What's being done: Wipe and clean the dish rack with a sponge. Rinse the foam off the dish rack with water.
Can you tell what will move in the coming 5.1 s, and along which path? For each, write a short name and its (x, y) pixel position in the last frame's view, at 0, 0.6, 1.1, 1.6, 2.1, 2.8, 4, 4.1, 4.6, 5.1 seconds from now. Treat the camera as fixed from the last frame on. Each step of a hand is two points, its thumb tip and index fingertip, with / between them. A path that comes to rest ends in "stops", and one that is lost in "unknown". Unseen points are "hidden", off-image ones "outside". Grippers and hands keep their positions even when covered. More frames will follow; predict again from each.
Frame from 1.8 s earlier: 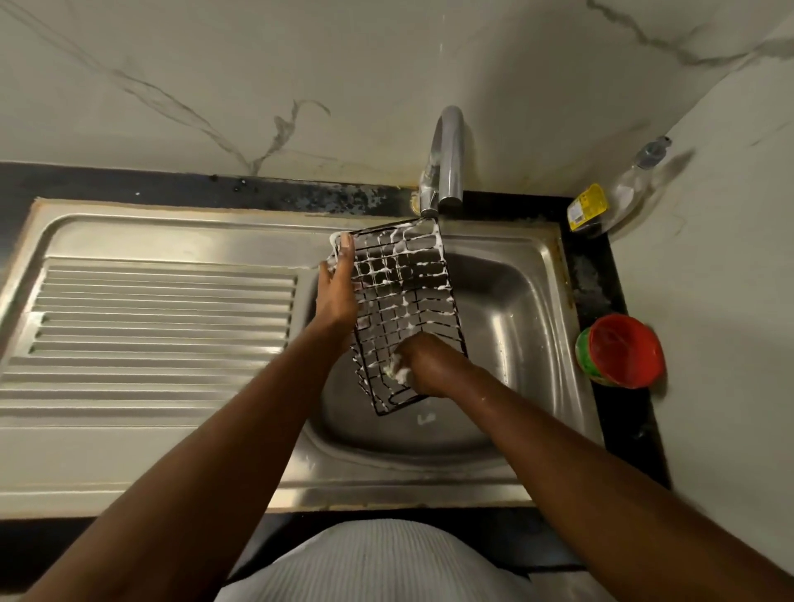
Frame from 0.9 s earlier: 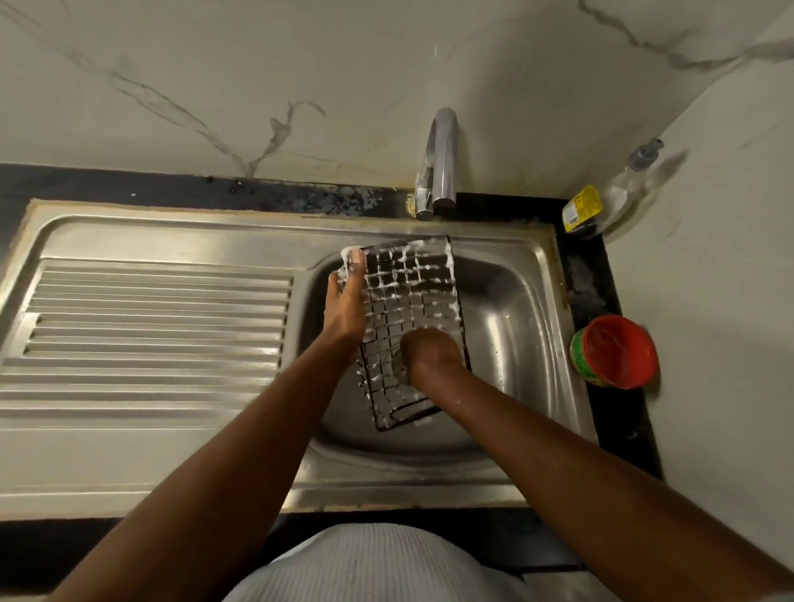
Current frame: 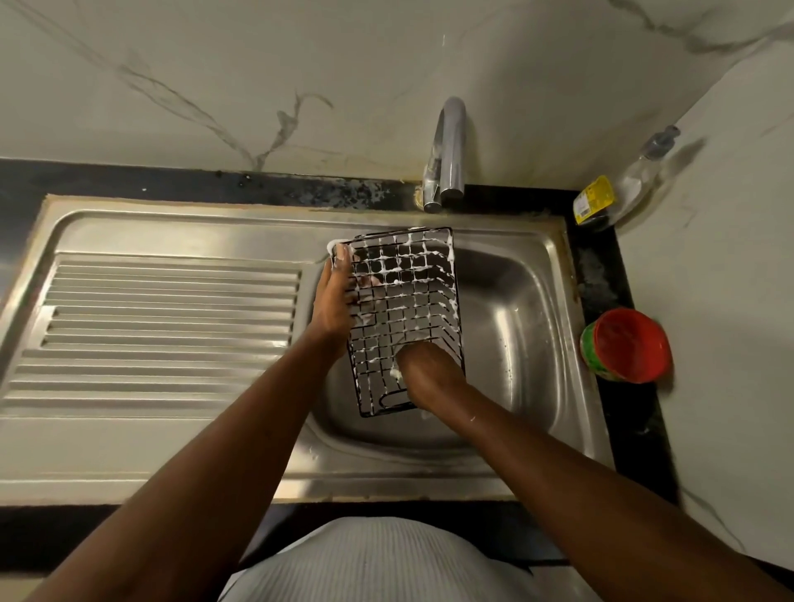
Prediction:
black wire dish rack: (402, 318) (405, 304) (430, 319) (409, 301) (393, 312) (411, 328) (423, 325) (430, 324) stops
green sponge: (398, 369) (372, 376) (377, 271) (379, 368) (404, 313) (437, 323) (508, 300) (552, 302) (615, 325) (622, 331)
left hand: (346, 243)/(365, 256) (346, 236)/(365, 243) (391, 256)/(397, 265) (347, 241)/(345, 251) (338, 242)/(338, 256) (370, 342)/(382, 341) (449, 324)/(445, 348) (477, 324)/(470, 343) (521, 329)/(509, 345) (452, 296)/(447, 311)
right hand: (422, 383)/(410, 372) (370, 367)/(372, 361) (388, 273)/(384, 269) (391, 363)/(383, 360) (423, 315)/(411, 307) (450, 315)/(446, 306) (531, 303)/(535, 286) (578, 307)/(586, 288) (637, 342)/(646, 323) (536, 293)/(547, 282)

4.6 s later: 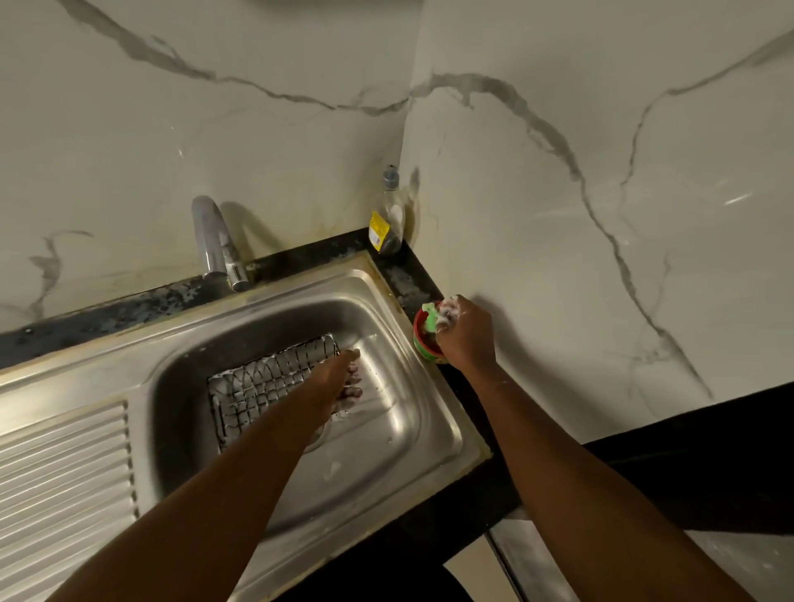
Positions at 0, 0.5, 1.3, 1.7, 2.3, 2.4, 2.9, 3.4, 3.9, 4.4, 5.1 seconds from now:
black wire dish rack: (275, 390) (285, 385) (278, 388) (283, 394) (249, 400) (248, 407) (236, 408) (233, 391) (246, 406) (244, 392) (236, 380)
chrome faucet handle: (238, 278) (238, 278) (219, 282) stops
left hand: (359, 356)/(354, 374) (292, 355)/(296, 370) (256, 395)/(252, 402) (298, 425)/(297, 424) (243, 350)/(248, 364) (235, 346)/(239, 365) (206, 351)/(224, 359) (196, 349)/(201, 388) (195, 331)/(211, 386) (204, 320)/(218, 372) (171, 327)/(191, 373)
right hand: (444, 325)/(445, 308) (353, 322)/(359, 309) (220, 277)/(238, 303) (256, 323)/(259, 337) (268, 322)/(278, 309) (253, 328)/(270, 298) (218, 332)/(236, 304) (236, 299)/(244, 308) (230, 335)/(242, 329) (224, 309)/(241, 322) (229, 293)/(251, 312)

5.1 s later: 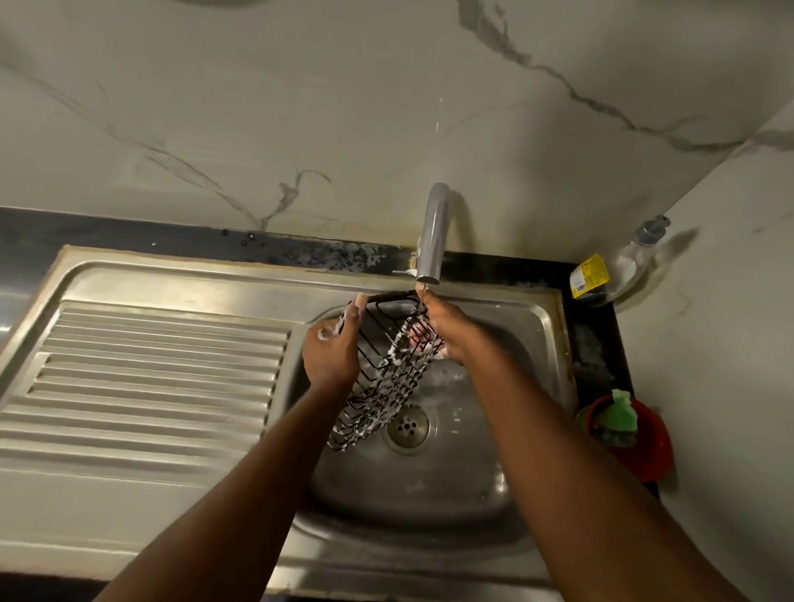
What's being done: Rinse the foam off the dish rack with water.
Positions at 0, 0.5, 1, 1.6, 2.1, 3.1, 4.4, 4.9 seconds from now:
black wire dish rack: (383, 369) (394, 366) (396, 369) (370, 369) (382, 365) (390, 370) (389, 379) (380, 391)
left hand: (359, 298)/(353, 345) (372, 300)/(365, 338) (390, 304)/(368, 335) (339, 308)/(339, 351) (351, 308)/(340, 350) (363, 316)/(348, 352) (365, 292)/(370, 338) (346, 297)/(361, 323)
right hand: (413, 281)/(418, 303) (394, 284)/(408, 312) (407, 301)/(403, 318) (373, 310)/(373, 330) (413, 326)/(407, 342) (432, 339)/(439, 353) (418, 297)/(433, 304) (385, 299)/(419, 290)

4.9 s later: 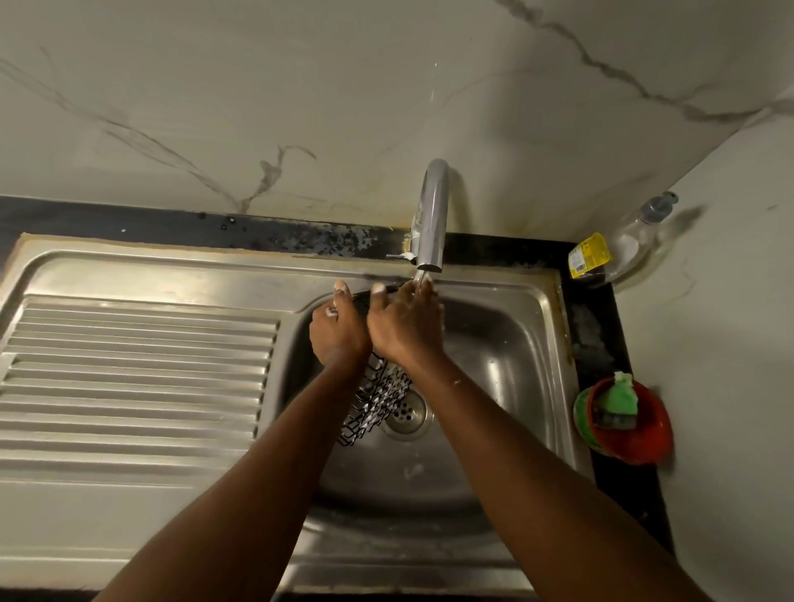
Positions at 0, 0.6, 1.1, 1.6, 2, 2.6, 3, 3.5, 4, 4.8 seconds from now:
black wire dish rack: (377, 382) (371, 375) (376, 364) (380, 351) (376, 368) (381, 368) (386, 366) (377, 362) (380, 360) (404, 348)
left hand: (338, 285)/(356, 313) (324, 292)/(337, 304) (320, 309)/(335, 304) (355, 273)/(359, 308) (349, 291)/(352, 324) (349, 293)/(348, 329) (360, 305)/(344, 352) (328, 297)/(336, 332) (333, 290)/(341, 333) (334, 304)/(348, 328)
right hand: (380, 286)/(415, 275) (360, 293)/(395, 288) (415, 284)/(408, 307) (387, 283)/(394, 299) (378, 295)/(405, 298) (371, 305)/(402, 305) (418, 300)/(434, 331) (343, 299)/(378, 293) (405, 284)/(387, 320) (426, 281)/(469, 289)

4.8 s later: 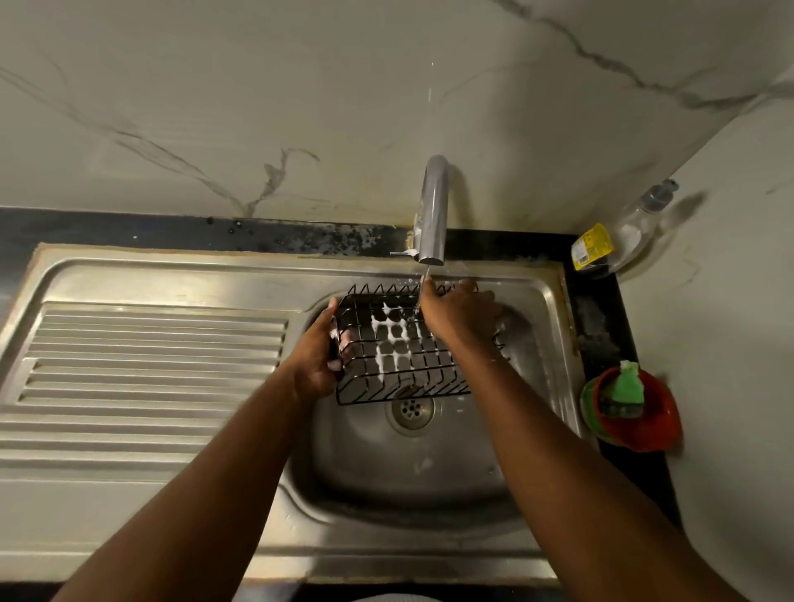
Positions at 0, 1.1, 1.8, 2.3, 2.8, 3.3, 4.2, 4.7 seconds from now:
black wire dish rack: (409, 343) (404, 328) (403, 329) (403, 332) (416, 322) (404, 339) (405, 331) (416, 341)
left hand: (340, 301)/(354, 324) (332, 301)/(352, 307) (324, 302)/(357, 306) (324, 305)/(347, 318) (330, 306)/(368, 310) (325, 322)/(334, 349) (467, 315)/(417, 263) (430, 325)/(425, 284)
right hand: (429, 276)/(472, 283) (446, 272)/(484, 244) (468, 269)/(497, 279) (450, 267)/(495, 264) (345, 313)/(390, 267) (479, 256)/(477, 275) (479, 288)/(461, 312) (484, 304)/(470, 333)

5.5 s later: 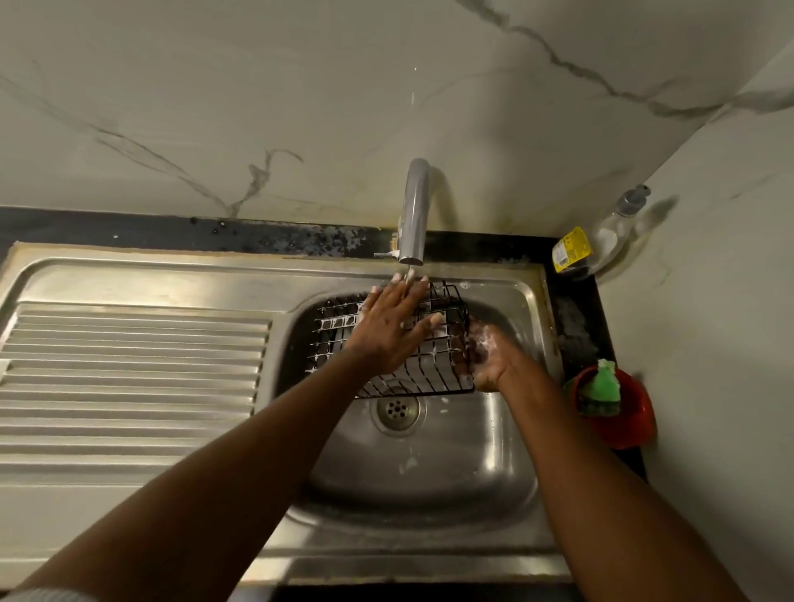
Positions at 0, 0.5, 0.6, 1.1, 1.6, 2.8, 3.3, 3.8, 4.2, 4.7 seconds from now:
black wire dish rack: (395, 340) (393, 347) (393, 348) (400, 354) (395, 355) (391, 360) (390, 361) (393, 362) (374, 371) (368, 391)
left hand: (432, 316)/(426, 278) (440, 327)/(437, 296) (438, 327)/(440, 295) (438, 330)/(409, 307) (403, 332)/(404, 303) (427, 339)/(402, 313) (396, 379)/(378, 330) (429, 347)/(420, 330) (399, 320)/(385, 339) (382, 332)/(378, 339)
right hand: (462, 307)/(451, 331) (469, 338)/(457, 339) (472, 335)/(457, 340) (470, 324)/(454, 343) (460, 318)/(441, 339) (461, 328)/(441, 340) (456, 330)/(441, 351) (435, 330)/(433, 336) (464, 340)/(459, 343) (387, 326)/(405, 337)

